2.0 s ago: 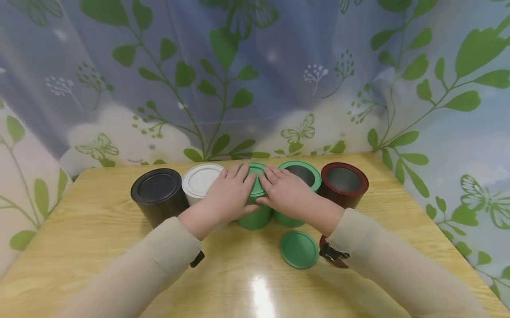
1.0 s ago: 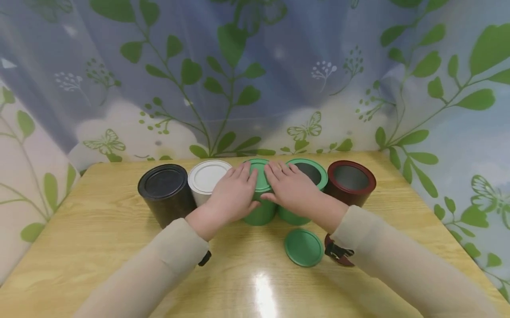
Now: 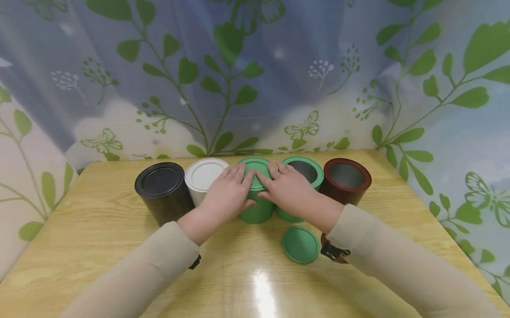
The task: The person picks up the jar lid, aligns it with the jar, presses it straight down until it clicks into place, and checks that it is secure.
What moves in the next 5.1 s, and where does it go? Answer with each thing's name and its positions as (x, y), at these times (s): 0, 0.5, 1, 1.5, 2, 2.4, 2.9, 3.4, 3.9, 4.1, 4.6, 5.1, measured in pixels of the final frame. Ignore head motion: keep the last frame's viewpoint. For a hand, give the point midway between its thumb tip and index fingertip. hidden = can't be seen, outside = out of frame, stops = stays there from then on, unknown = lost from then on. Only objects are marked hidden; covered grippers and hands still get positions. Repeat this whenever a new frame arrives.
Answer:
green jar lid: (301, 245) (301, 245) (301, 245) (301, 245) (301, 245) (301, 247) (296, 246) (292, 235) (291, 226) (293, 219) (298, 194) (301, 181)
left hand: (255, 186) (252, 191) (256, 220) (276, 245) (293, 250) (297, 247) (293, 247) (289, 237) (289, 228) (290, 223) (295, 199) (299, 186)
right hand: (259, 184) (265, 190) (282, 207) (294, 236) (301, 244) (300, 246) (296, 245) (295, 236) (295, 229) (296, 223) (302, 200) (303, 186)

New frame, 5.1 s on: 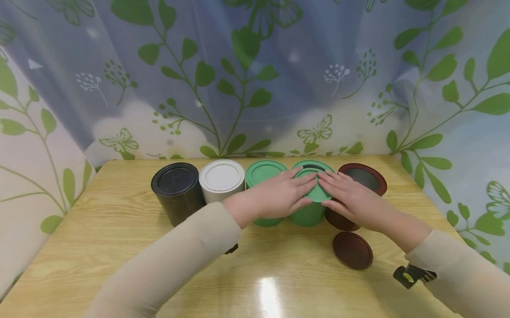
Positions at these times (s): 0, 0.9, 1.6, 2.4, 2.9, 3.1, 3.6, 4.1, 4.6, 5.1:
left hand: (313, 190) (313, 176) (310, 177) (313, 176) (312, 177) (311, 181) (308, 185) (312, 186) stops
right hand: (317, 190) (315, 178) (313, 176) (312, 177) (312, 178) (313, 180) (313, 183) (314, 185) (314, 187) (306, 180)

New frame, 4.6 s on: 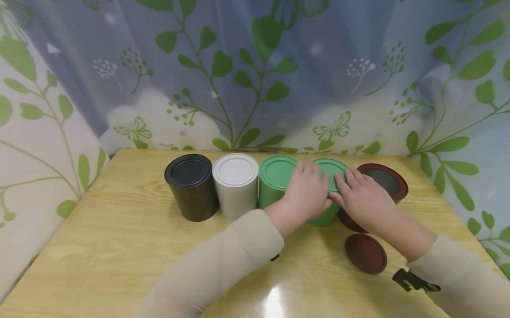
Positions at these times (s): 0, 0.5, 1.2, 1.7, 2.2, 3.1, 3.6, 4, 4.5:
left hand: (327, 186) (329, 184) (327, 185) (335, 197) (351, 222) (356, 248) (355, 254) (354, 252) (359, 245)
right hand: (330, 187) (323, 179) (328, 185) (342, 193) (366, 208) (375, 236) (359, 254) (360, 255) (366, 247)

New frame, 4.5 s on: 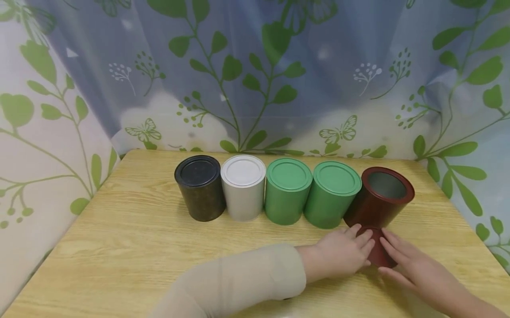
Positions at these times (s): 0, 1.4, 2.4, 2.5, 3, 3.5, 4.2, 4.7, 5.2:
dark red jar lid: (377, 247) (393, 197) (392, 183) stops
left hand: (365, 248) (381, 202) (383, 183) (382, 183) (385, 186) (383, 187) (383, 185) (385, 189) (385, 191)
right hand: (372, 250) (387, 203) (389, 187) (389, 187) (389, 186) (387, 186) (382, 184) stops

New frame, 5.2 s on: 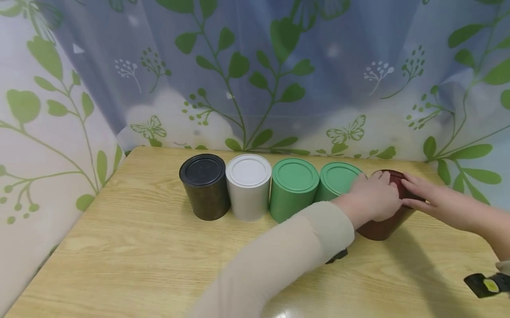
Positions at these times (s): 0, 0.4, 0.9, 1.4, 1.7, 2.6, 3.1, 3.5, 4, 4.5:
right hand: (392, 188) (393, 189) (396, 193) (392, 195) (390, 196) (390, 197) (386, 193) (389, 195) (390, 198) unknown

